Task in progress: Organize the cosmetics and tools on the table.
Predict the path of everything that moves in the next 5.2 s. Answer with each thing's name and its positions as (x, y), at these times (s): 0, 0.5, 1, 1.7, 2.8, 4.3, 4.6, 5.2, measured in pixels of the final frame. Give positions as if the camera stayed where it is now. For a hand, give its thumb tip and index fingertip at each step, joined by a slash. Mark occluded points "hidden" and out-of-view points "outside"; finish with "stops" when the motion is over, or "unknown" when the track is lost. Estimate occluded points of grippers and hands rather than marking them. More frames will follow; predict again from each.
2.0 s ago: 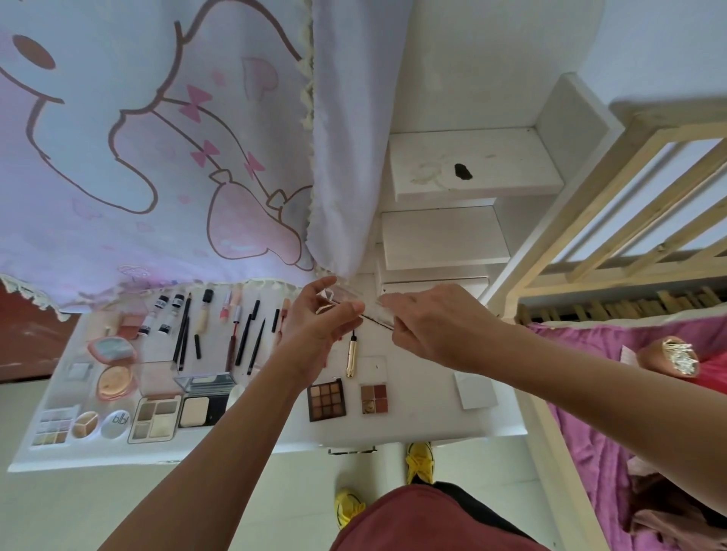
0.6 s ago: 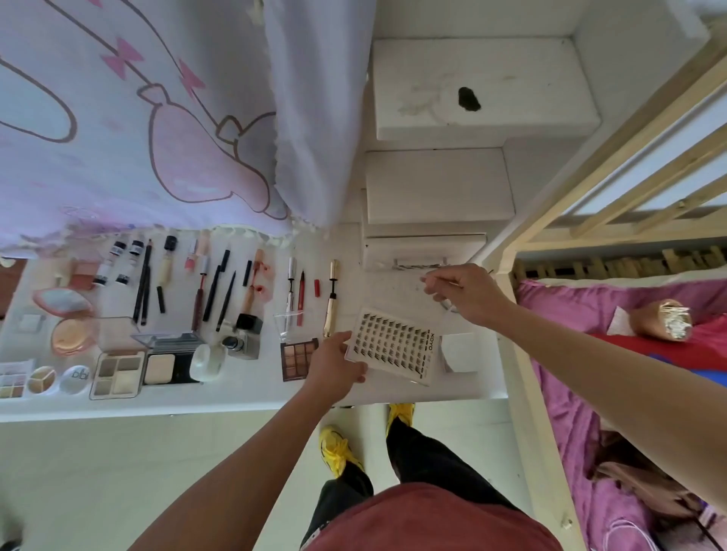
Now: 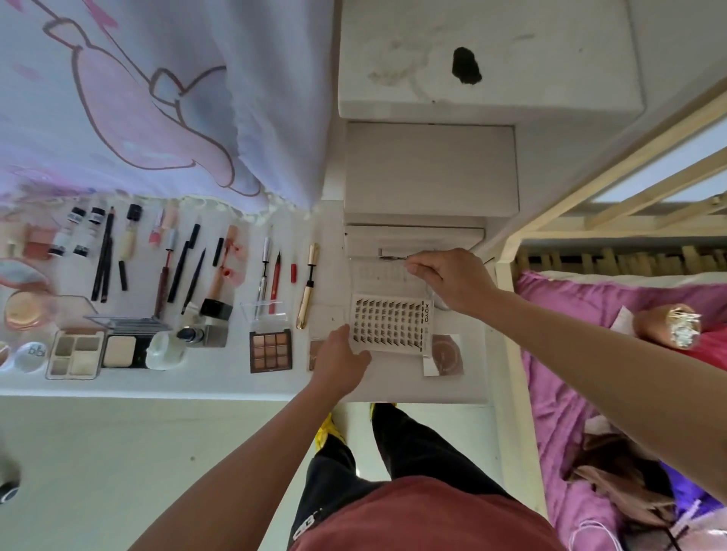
clear false eyelash case: (391, 323) (387, 322) (376, 316) (384, 329) stops
square mirrored contour compact: (443, 356) (443, 356) (443, 356) (443, 356) (424, 367) (472, 314) (450, 312) (459, 309)
left hand: (370, 353)/(355, 330) (367, 355)/(355, 331) (361, 354)/(348, 330) (369, 344)/(358, 322) (413, 373)/(406, 341) (466, 344)/(457, 313) (471, 382)/(419, 299) (466, 376)/(414, 284)
right hand: (410, 264)/(405, 261) (401, 264)/(394, 263) (398, 260)/(399, 250) (464, 301)/(468, 297) (435, 390)/(427, 359) (495, 308)/(458, 295) (469, 313)/(438, 292) (485, 321)/(471, 317)

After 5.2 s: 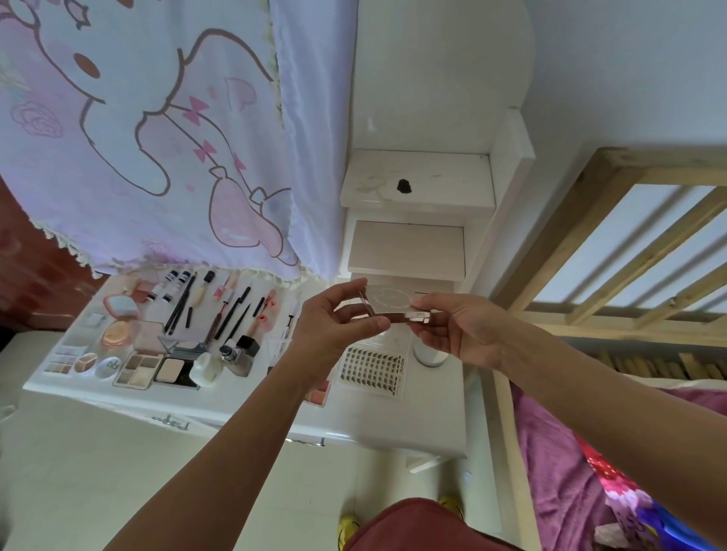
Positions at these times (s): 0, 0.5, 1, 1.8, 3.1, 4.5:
square mirrored contour compact: (396, 304) (386, 319) (391, 326) (393, 319) (378, 319) (383, 340)
left hand: (388, 327)/(370, 287) (373, 318)/(367, 303) (383, 334)/(374, 309) (389, 344)/(372, 303) (360, 317)/(352, 302) (373, 349)/(370, 319)
right hand: (408, 308)/(404, 310) (408, 327)/(397, 312) (414, 331)/(404, 315) (408, 328)/(395, 322) (392, 320)/(396, 300) (398, 351)/(394, 342)

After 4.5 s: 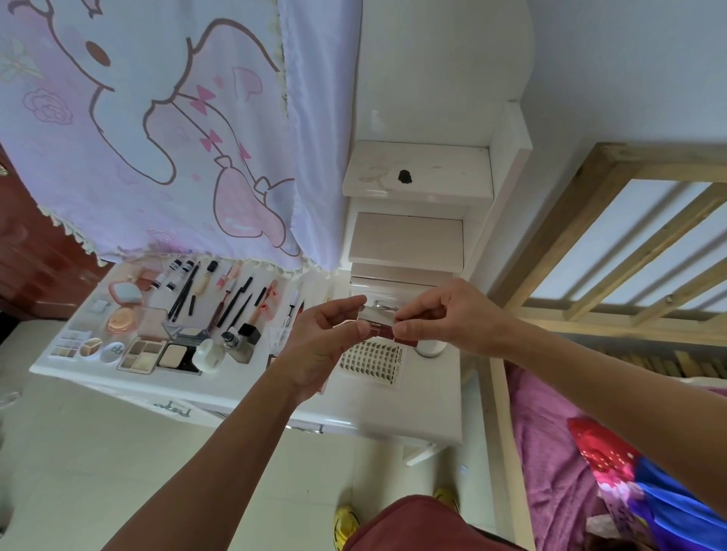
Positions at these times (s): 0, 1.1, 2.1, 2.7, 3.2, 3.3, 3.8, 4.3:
square mirrored contour compact: (381, 322) (381, 328) (375, 325) (404, 374) (420, 395) stops
left hand: (371, 329)/(369, 303) (375, 326)/(372, 324) (359, 340)/(359, 303) (377, 399)/(379, 366) (410, 417)/(402, 397) (412, 414)/(399, 396) (414, 409)/(409, 407) (405, 404)/(394, 397)
right hand: (395, 332)/(391, 324) (387, 327)/(399, 333) (392, 344)/(389, 320) (434, 344)/(425, 348) (439, 365)/(434, 370) (434, 362)/(430, 369) (430, 356)/(428, 362) (442, 357)/(423, 324)

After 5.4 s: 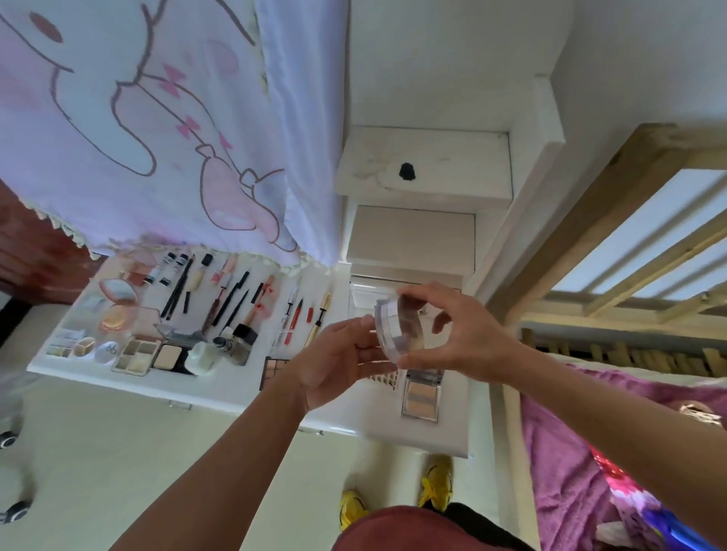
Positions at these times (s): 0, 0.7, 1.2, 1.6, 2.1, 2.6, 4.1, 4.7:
round clear powder jar: (387, 329) (366, 341) (367, 347) (371, 351) (373, 349) (373, 353) (372, 352) (359, 339)
round white powder jar lid: (399, 327) (376, 339) (377, 346) (382, 350) (383, 348) (385, 355) (392, 356) (489, 343)
left hand: (382, 316)/(399, 331) (355, 345)/(370, 342) (358, 354)/(373, 348) (363, 357)/(375, 353) (370, 357)/(381, 354) (369, 358)/(382, 356) (364, 354)/(381, 351) (352, 340)/(373, 323)
right hand: (398, 362)/(394, 288) (364, 387)/(370, 302) (371, 393)/(373, 313) (375, 397)/(379, 314) (377, 397)/(384, 314) (378, 402)/(383, 320) (385, 395)/(383, 320) (471, 366)/(491, 327)

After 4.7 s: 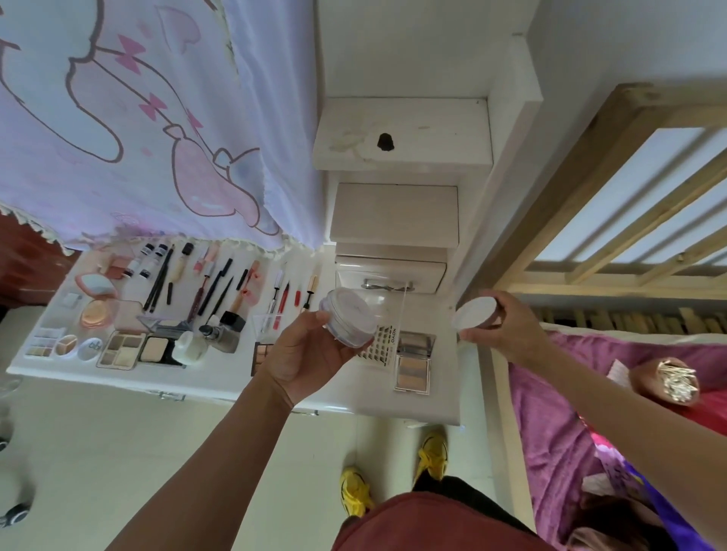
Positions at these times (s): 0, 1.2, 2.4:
round clear powder jar: (348, 317) (347, 325) (349, 384)
round white powder jar lid: (476, 314) (430, 317) (421, 319)
left hand: (339, 315)/(360, 299) (353, 327)/(350, 315) (356, 408)/(340, 362)
right hand: (459, 337)/(477, 299) (431, 343)/(430, 300) (431, 402)/(435, 372)

